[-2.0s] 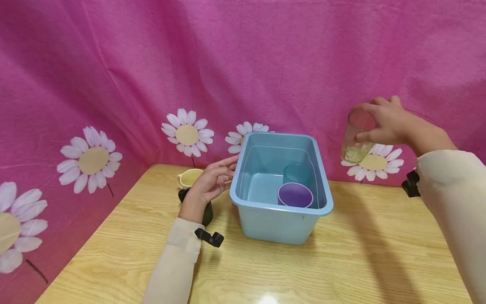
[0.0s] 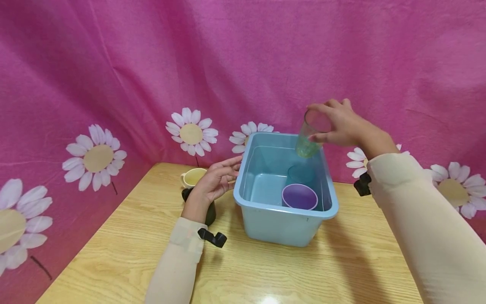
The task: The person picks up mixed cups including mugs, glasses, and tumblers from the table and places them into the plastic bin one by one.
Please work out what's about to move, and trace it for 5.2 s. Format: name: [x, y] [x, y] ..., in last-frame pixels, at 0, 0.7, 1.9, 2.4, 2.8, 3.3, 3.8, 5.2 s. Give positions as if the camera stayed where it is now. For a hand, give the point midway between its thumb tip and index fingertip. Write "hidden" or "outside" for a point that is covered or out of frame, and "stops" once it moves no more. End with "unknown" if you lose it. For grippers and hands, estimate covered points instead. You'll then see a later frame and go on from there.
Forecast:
clear green glass tumbler: [310, 135] [305, 143] [302, 151] [301, 153] [300, 156] [298, 163] stops
right hand: [308, 125] [301, 136] [297, 146] [296, 148] [296, 151] [295, 157] stops

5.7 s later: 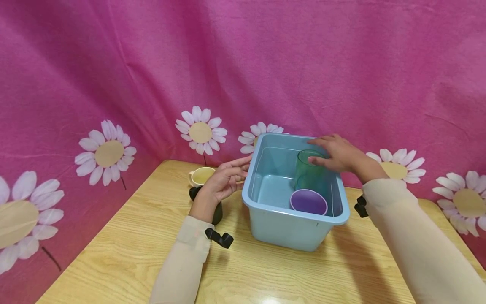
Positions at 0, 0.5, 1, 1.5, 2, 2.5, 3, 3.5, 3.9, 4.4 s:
left hand: [252, 164] [253, 164] [253, 164] [252, 164] [252, 164] [252, 163] [252, 163] [248, 158] [247, 160] [235, 172]
right hand: [309, 151] [321, 148] [328, 153] [339, 161] [340, 168] [339, 173] stops

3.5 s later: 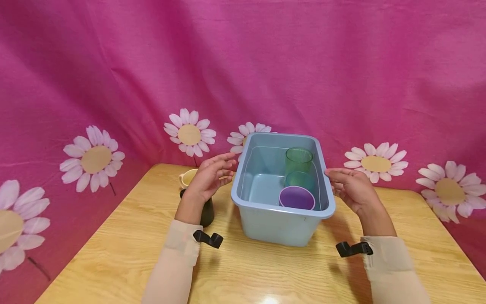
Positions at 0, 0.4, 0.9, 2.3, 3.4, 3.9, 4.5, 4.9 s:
black mug: [206, 212] [206, 212] [206, 212] [204, 208] [209, 211] [209, 204] [210, 181] [215, 164]
left hand: [236, 158] [235, 160] [224, 173] [213, 198] [217, 205] [217, 198] [218, 177] [222, 161]

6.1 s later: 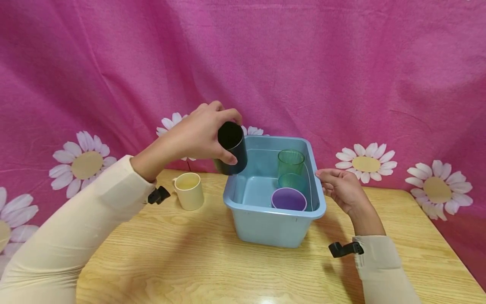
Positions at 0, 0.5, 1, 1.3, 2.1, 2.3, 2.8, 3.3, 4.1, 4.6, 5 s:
black mug: [232, 148] [244, 154] [257, 163] [260, 172] [261, 183] [262, 187] [263, 190] [264, 195] [264, 198] stops
left hand: [241, 145] [254, 151] [266, 159] [270, 169] [270, 181] [271, 185] [271, 191] [269, 195] stops

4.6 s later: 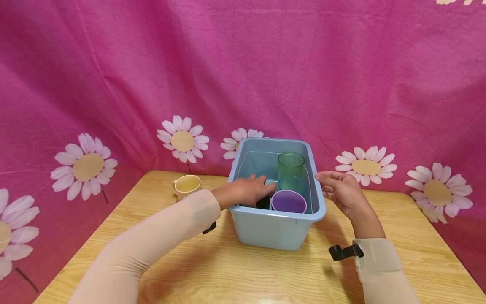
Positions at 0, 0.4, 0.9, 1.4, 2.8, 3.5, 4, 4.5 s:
left hand: [268, 201] [267, 200] [268, 198] [270, 189] [214, 163] [204, 182] [202, 188] [202, 187]

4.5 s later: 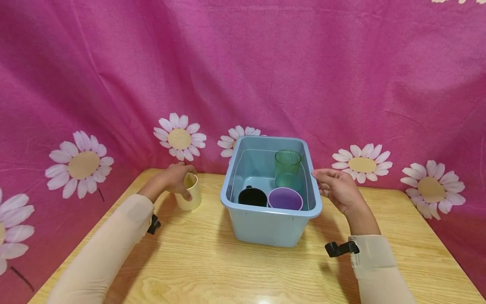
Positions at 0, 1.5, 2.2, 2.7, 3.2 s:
pale yellow mug: [189, 192] [192, 176] [195, 162] [199, 155] [206, 147]
left hand: [199, 185] [200, 169] [203, 154] [207, 149] [215, 143]

